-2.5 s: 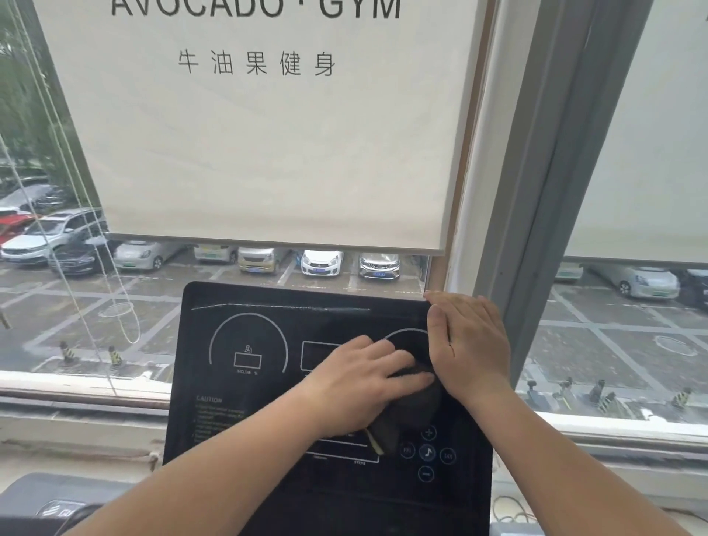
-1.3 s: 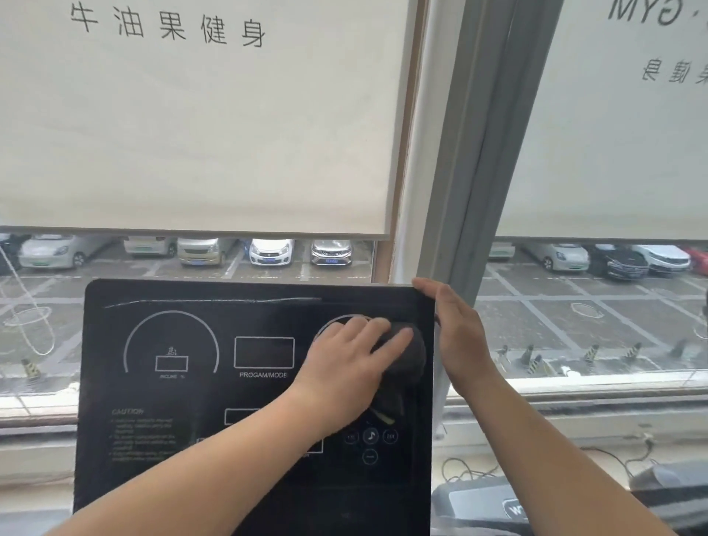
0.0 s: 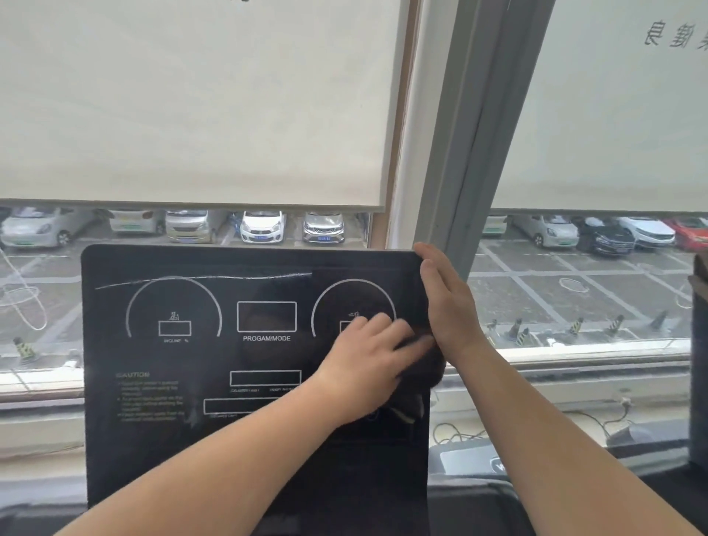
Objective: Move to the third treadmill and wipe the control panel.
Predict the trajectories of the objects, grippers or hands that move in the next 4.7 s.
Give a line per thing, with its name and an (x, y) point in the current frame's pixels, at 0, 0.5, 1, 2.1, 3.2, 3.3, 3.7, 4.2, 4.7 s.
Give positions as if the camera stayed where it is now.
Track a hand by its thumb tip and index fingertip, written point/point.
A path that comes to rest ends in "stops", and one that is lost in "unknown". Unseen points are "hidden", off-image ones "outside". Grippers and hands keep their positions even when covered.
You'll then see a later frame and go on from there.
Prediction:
dark gray rag: (418, 374) (408, 440) (403, 459) (403, 405) (387, 456) (382, 459) (238, 461) (381, 459) (344, 470)
left hand: (397, 366)/(428, 334) (392, 418)/(432, 414) (382, 437)/(419, 426) (377, 419)/(393, 379) (354, 488)/(376, 460) (345, 484)/(365, 457) (203, 497)/(217, 454) (351, 504)/(371, 464) (318, 497)/(328, 459)
right hand: (428, 261)/(410, 246) (423, 267)/(411, 248) (422, 371)/(397, 383) (429, 384)/(413, 375) (431, 384)/(423, 376) (430, 385)/(427, 374) (428, 386)/(429, 375) (430, 385)/(419, 375) (421, 401)/(412, 391)

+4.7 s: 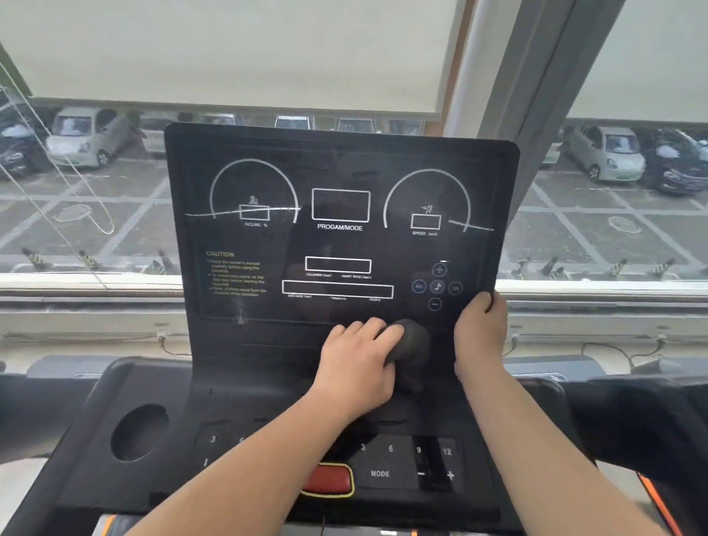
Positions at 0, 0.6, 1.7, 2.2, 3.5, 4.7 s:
dark gray rag: (409, 348) (251, 356) (269, 396) (428, 392) (191, 367) (229, 413)
left hand: (386, 366)/(394, 339) (229, 361)/(242, 343) (254, 371)/(243, 390) (415, 374)/(409, 389) (178, 363)/(174, 346) (165, 428)/(177, 410)
right hand: (487, 295)/(475, 289) (356, 347)/(338, 332) (303, 412)/(281, 406) (440, 414)/(431, 396) (270, 409)/(257, 404) (230, 450)/(236, 397)

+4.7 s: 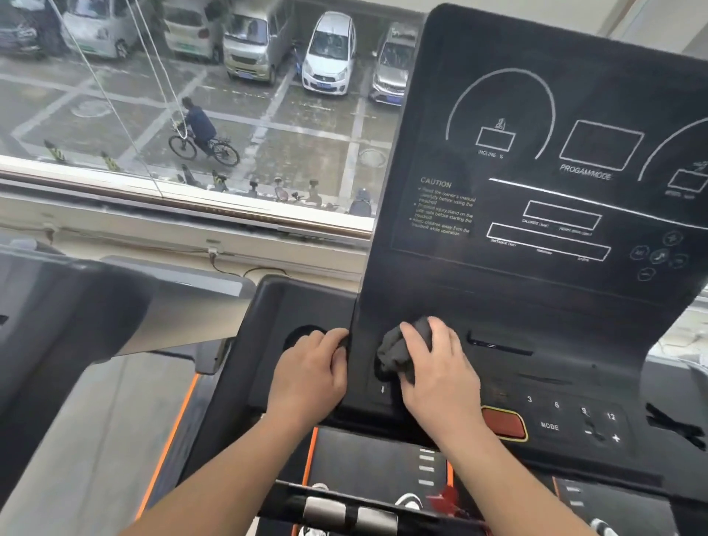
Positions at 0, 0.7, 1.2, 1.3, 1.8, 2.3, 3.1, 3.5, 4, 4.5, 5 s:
dark gray rag: (398, 348) (395, 373) (379, 335) (361, 360) (393, 327) (441, 370) (541, 389) (563, 405) (612, 371) (596, 397) (520, 325)
left hand: (339, 352)/(343, 336) (339, 351)/(343, 333) (334, 346)/(333, 325) (331, 349)/(335, 328) (323, 353)/(336, 335) (324, 352)/(340, 336) (435, 371)/(452, 365) (519, 375)/(538, 373) (573, 383)/(583, 379) (573, 396)/(585, 393) (524, 381)/(538, 372)
right hand: (401, 382)/(406, 334) (394, 405)/(413, 367) (383, 353)/(397, 322) (364, 380)/(377, 344) (386, 338)/(403, 323) (440, 381)/(449, 361) (538, 402)/(551, 381) (560, 420)/(569, 396) (614, 393)/(623, 363) (593, 406)/(593, 389) (521, 344)/(531, 328)

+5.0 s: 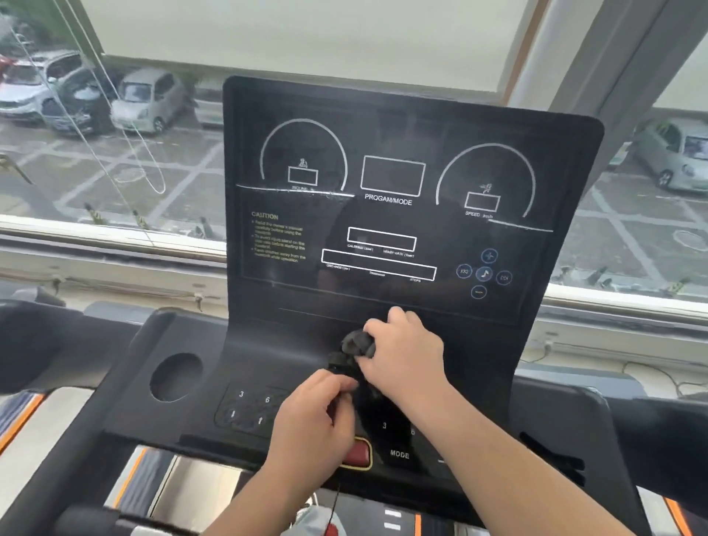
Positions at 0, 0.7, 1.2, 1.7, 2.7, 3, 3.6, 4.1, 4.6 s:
dark gray rag: (360, 346) (447, 413) (480, 384) (475, 400) (495, 429) (503, 393) (506, 477) (339, 400) (244, 399)
left hand: (343, 400)/(357, 391) (405, 422)/(416, 411) (465, 411)/(476, 366) (467, 424)/(463, 382) (487, 450)/(492, 403) (498, 409)/(497, 364) (499, 483)/(490, 434) (335, 414)/(333, 380) (238, 421)/(230, 388)
right hand: (361, 364)/(371, 349) (430, 411)/(448, 395) (533, 409)/(520, 413) (526, 447)/(512, 430) (542, 439)/(520, 432) (552, 439)/(524, 430) (539, 433)/(518, 431) (416, 412)/(408, 399) (347, 416)/(334, 407)

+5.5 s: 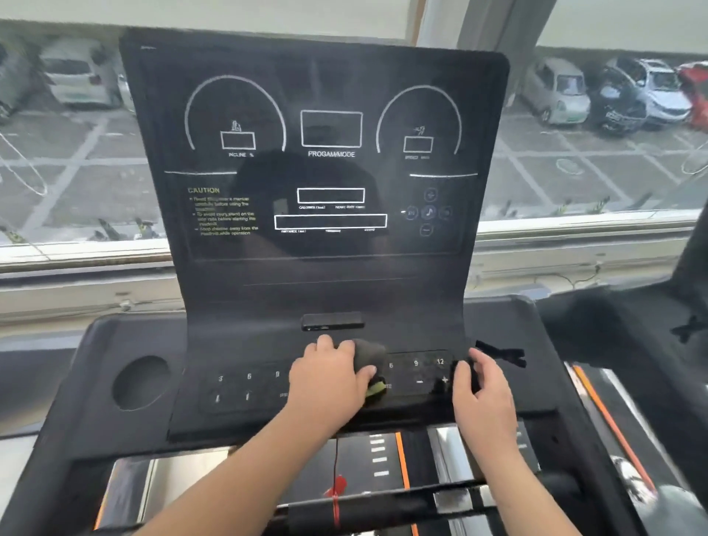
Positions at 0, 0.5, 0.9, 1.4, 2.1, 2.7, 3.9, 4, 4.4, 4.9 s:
dark gray rag: (371, 364) (476, 395) (371, 307) (235, 267) (447, 271) (483, 72) (224, 210) (248, 214) (437, 293) (422, 354)
left hand: (373, 360)/(350, 346) (482, 400)/(459, 372) (374, 303)/(361, 294) (235, 271)/(223, 258) (448, 269)/(436, 262) (471, 93)/(468, 47) (236, 227)/(195, 206) (260, 233)/(225, 209) (437, 304)/(439, 283) (415, 355)/(422, 335)
right hand: (463, 366)/(467, 352) (498, 338)/(482, 339) (427, 299)/(415, 296) (366, 267)/(354, 269) (478, 264)/(467, 258) (507, 162)/(471, 170) (362, 234)/(350, 251) (368, 241)/(355, 257) (473, 274)/(455, 283) (476, 313)/(457, 321)

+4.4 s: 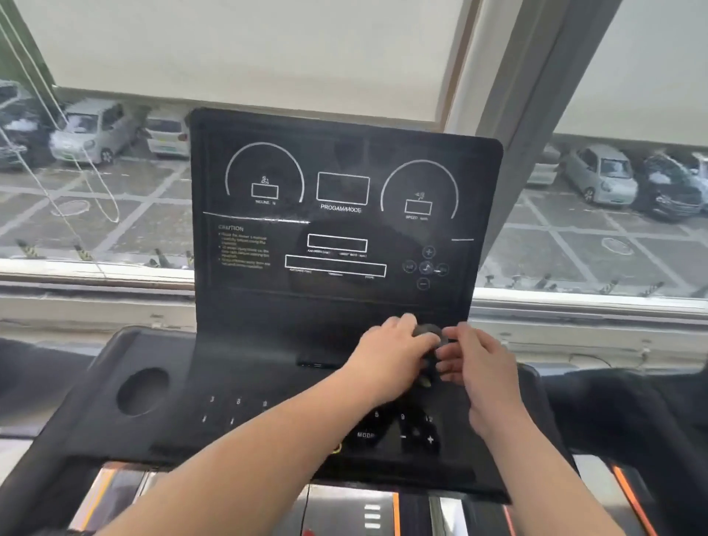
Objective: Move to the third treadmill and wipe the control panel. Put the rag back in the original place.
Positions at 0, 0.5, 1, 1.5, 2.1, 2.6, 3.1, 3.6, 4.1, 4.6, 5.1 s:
dark gray rag: (427, 345) (409, 406) (255, 384) (269, 422) (467, 455) outside hidden hidden hidden hidden hidden
left hand: (425, 355)/(430, 335) (400, 406)/(411, 387) (243, 392)/(251, 368) (265, 431)/(264, 414) (467, 469)/(458, 446) outside unknown
right hand: (459, 328)/(441, 335) (463, 369)/(443, 376) (338, 396)/(321, 411) (360, 453)/(338, 465) (507, 505)/(484, 519) outside unknown

